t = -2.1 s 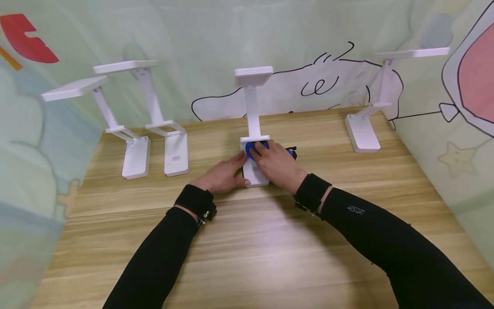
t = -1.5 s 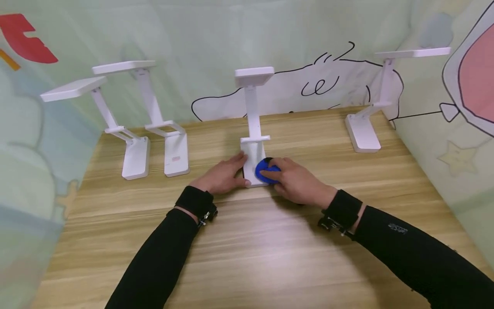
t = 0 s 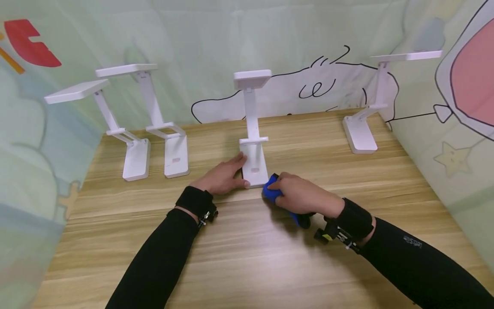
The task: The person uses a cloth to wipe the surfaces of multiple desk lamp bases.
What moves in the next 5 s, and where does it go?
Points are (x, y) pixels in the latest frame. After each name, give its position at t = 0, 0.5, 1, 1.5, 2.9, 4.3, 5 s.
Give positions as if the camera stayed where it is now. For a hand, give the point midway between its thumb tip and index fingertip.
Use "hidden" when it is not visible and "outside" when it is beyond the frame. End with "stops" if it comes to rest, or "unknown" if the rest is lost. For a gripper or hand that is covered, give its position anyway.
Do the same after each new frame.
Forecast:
blue cloth with black trim: (274, 193) (271, 186) (260, 185) (241, 181) (261, 151) (226, 154) (227, 153)
left hand: (254, 169) (249, 167) (262, 168) (248, 166) (268, 157) (230, 160) (241, 141)
right hand: (278, 192) (272, 174) (269, 171) (256, 174) (266, 183) (261, 180) (260, 181)

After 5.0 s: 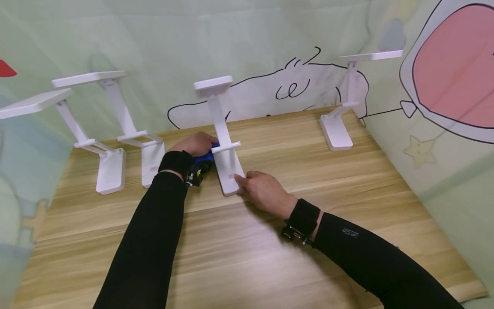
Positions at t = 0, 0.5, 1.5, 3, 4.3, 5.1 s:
blue cloth with black trim: (207, 158) (210, 166) hidden (228, 182) (221, 178) (245, 200)
white folding desk lamp: (222, 133) (226, 133) (232, 130) stops
right hand: (242, 184) (242, 185) (251, 182) stops

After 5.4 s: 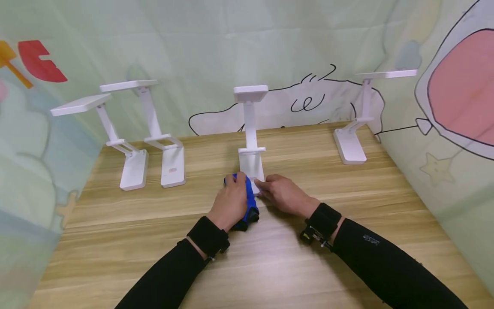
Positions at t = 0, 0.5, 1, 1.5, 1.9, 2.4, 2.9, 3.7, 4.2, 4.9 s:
blue cloth with black trim: (249, 202) (237, 175) (243, 184) (252, 166) (247, 180) (245, 164) (240, 175) (251, 208) (249, 217) (265, 217)
left hand: (249, 185) (242, 171) (251, 189) (259, 174) (253, 184) (251, 166) (245, 182) (255, 208) (259, 206) (270, 200)
right hand: (262, 187) (262, 188) (261, 188) (262, 189) (263, 189) (262, 188) (261, 188) (259, 181) (260, 180) (272, 176)

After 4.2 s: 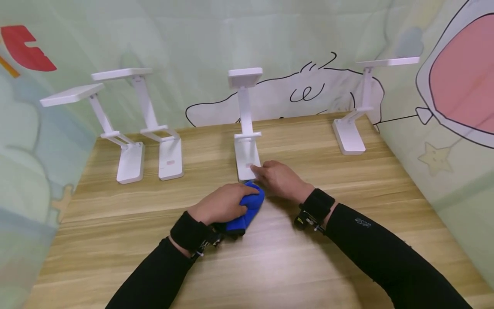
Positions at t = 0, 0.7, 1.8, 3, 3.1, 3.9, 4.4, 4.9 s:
blue cloth with black trim: (249, 209) (265, 209) (270, 212) stops
white folding desk lamp: (246, 124) (246, 125) (246, 124) (210, 118) (206, 118) (193, 117) stops
left hand: (259, 198) (270, 193) (259, 171) (234, 165) (231, 165) (219, 162) (219, 162) (245, 170)
right hand: (259, 172) (271, 168) (270, 170) stops

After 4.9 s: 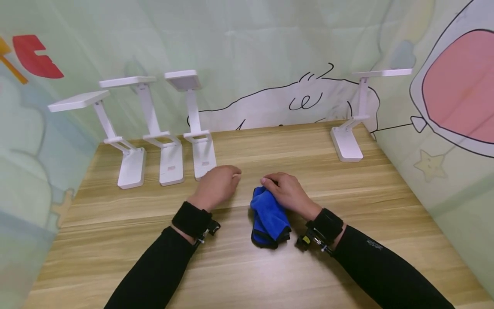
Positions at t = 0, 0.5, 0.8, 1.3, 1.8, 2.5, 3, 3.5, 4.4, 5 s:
blue cloth with black trim: (269, 217) (274, 217) (266, 217) (260, 217) (257, 218) (254, 220) (254, 221) (253, 222) (257, 226) (256, 226)
white folding desk lamp: (362, 113) (362, 113) (362, 113) (362, 113) (362, 113) (328, 121) (292, 127) (269, 135) (255, 136) (256, 137)
left hand: (245, 175) (288, 213) (278, 214) (270, 215) (268, 216) (266, 218) unknown
right hand: (268, 179) (291, 165) (314, 158) (333, 157) (335, 153) (312, 160) (285, 169) (267, 178) (265, 181) (259, 212)

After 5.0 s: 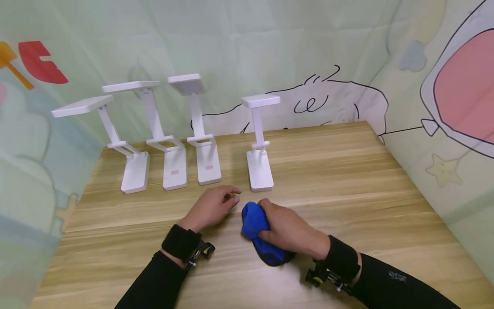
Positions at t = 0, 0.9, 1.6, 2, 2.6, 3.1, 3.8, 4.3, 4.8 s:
blue cloth with black trim: (261, 232) (277, 215) (256, 174) (267, 172) (263, 171) (255, 172) (262, 176) (266, 183) (269, 177)
left hand: (246, 195) (261, 187) (257, 194) stops
right hand: (264, 217) (281, 203) (257, 176) (270, 174) (267, 174) (262, 172) (267, 174) (268, 181) (270, 176)

